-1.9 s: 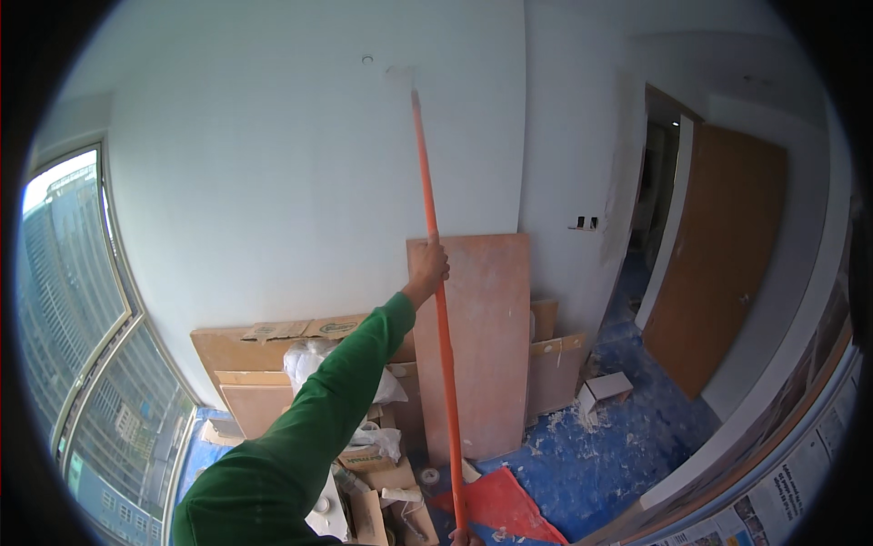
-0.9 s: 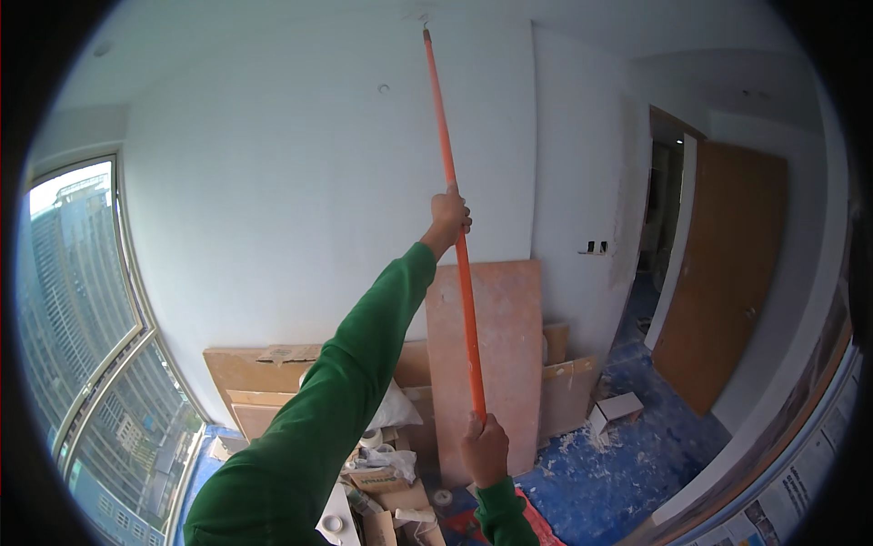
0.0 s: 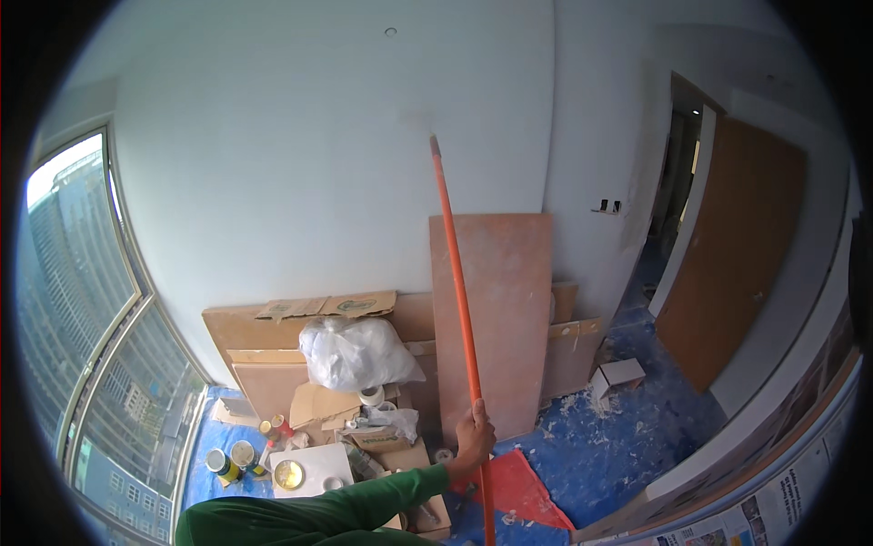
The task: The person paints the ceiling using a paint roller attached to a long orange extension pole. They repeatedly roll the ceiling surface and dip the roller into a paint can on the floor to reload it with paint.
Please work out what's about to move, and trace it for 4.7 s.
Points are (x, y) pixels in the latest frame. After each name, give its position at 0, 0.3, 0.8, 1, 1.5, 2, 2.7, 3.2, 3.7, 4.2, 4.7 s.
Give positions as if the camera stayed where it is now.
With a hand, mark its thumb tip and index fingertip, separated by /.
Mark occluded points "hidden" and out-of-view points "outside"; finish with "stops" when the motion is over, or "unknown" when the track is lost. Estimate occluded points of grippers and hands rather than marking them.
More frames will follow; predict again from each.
paint roller on orange extension pole: (467, 334) (470, 310) (453, 233) (447, 191) (483, 268) (475, 332) (509, 292) (522, 210) (531, 177) (509, 274) (499, 313)
left hand: (476, 398)/(485, 418) (474, 359)/(482, 385) (453, 163)/(457, 195) (452, 109)/(458, 138) (473, 184)/(481, 213) (481, 332)/(485, 361) (504, 237)/(509, 265) (519, 141)/(524, 168) (520, 105)/(527, 130) (500, 209)/(506, 236) (500, 295)/(505, 323)
right hand: outside outside (449, 447)/(445, 460) (444, 401)/(440, 419) (491, 514)/(488, 523) outside (512, 524)/(508, 530) (525, 415)/(521, 428) (541, 370)/(539, 385) (516, 522)/(522, 518) outside

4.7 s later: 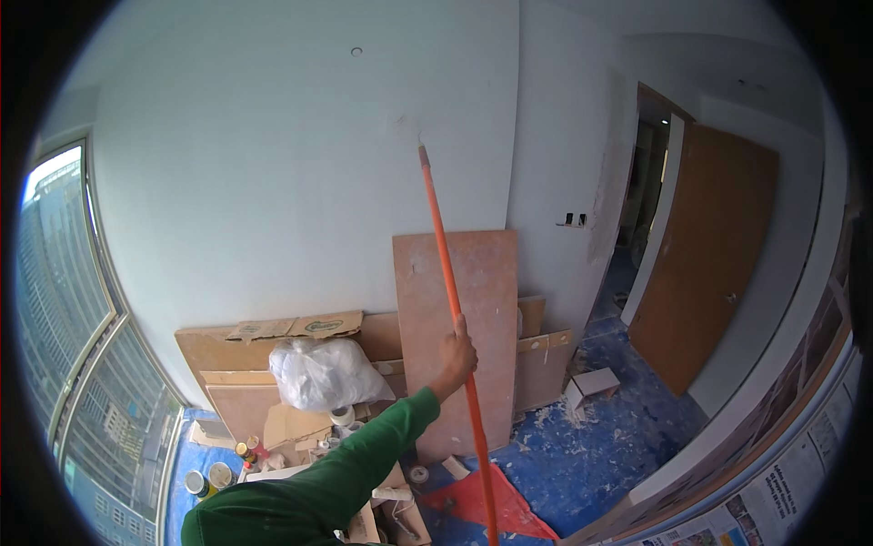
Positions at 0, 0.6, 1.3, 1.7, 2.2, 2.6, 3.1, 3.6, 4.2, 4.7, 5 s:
paint roller on orange extension pole: (461, 330) (463, 296) (470, 198) (469, 208) (451, 282) (438, 333) (482, 345) (493, 296) (490, 331) (507, 304) (515, 266)
left hand: (459, 313)/(466, 341) (452, 224)/(462, 250) (460, 121)/(469, 146) (460, 137)/(468, 165) (438, 202)/(446, 229) (434, 304)/(440, 330) (476, 311)/(483, 336) (480, 216)/(487, 244) (487, 302)/(493, 328) (494, 233)/(502, 258) (508, 201)/(513, 226)
right hand: outside (485, 533)/(487, 532) (476, 391)/(483, 402) (476, 404)/(486, 414) (471, 541)/(480, 536) outside outside (514, 537)/(508, 539) (517, 545)/(517, 545) (520, 529)/(520, 527) (527, 479)/(524, 482)

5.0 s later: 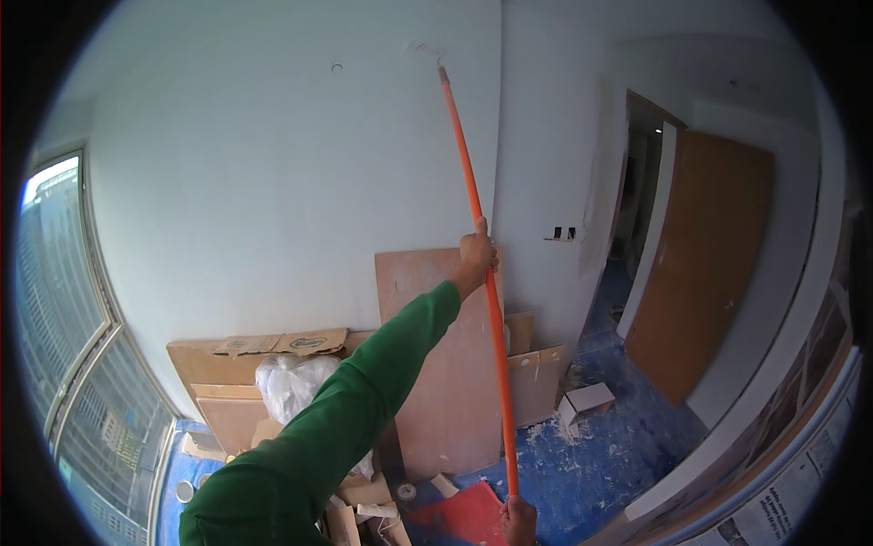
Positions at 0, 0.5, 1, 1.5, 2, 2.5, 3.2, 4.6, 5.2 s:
paint roller on orange extension pole: (491, 284) (499, 218) (505, 232) (502, 279) (488, 354) (489, 365) (499, 358) (496, 334) (477, 360)
left hand: (483, 216)/(489, 242) (489, 154)/(498, 180) (495, 175)/(506, 202) (487, 189)/(494, 213) (483, 321)/(490, 347) (486, 347)/(497, 375) (496, 343)/(507, 370) (491, 308)/(504, 335) (475, 341)/(484, 367)
right hand: (507, 503)/(504, 505) (522, 388)/(516, 417) (529, 419)/(522, 444) (529, 486)/(521, 505) outside outside outside outside outside

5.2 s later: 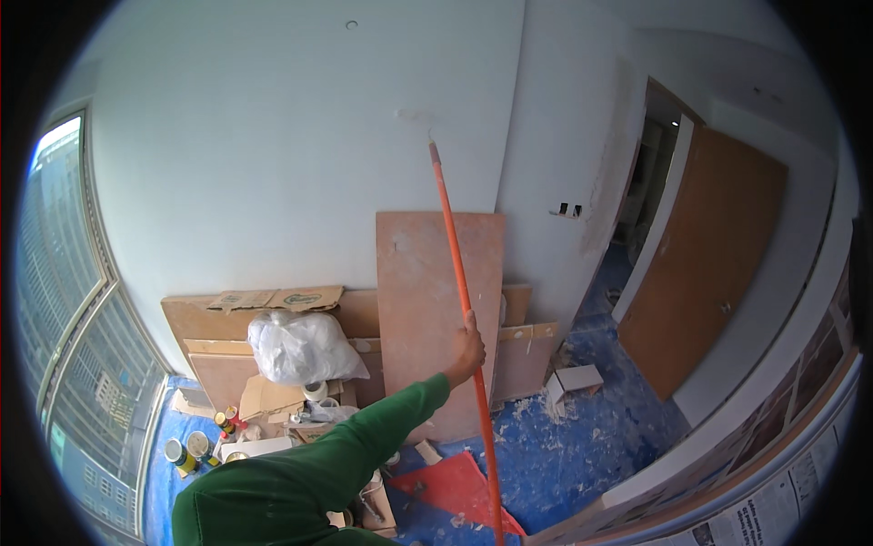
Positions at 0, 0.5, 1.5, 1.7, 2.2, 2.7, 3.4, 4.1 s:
paint roller on orange extension pole: (471, 328) (466, 265) (461, 224) (433, 262) (401, 265) (356, 225) (351, 221) (367, 213)
left hand: (470, 308)/(477, 336) (467, 215)/(472, 242) (462, 217)/(468, 245) (440, 303)/(447, 328) (405, 305)/(416, 336) (352, 214)/(357, 247) (349, 208)/(357, 240) (369, 168)/(373, 203)
right hand: outside (473, 504)/(467, 507) (465, 451)/(467, 459) (449, 509)/(454, 511) (430, 520)/(420, 524) (377, 467)/(380, 461) (372, 462)/(372, 460) (362, 445)/(366, 448)

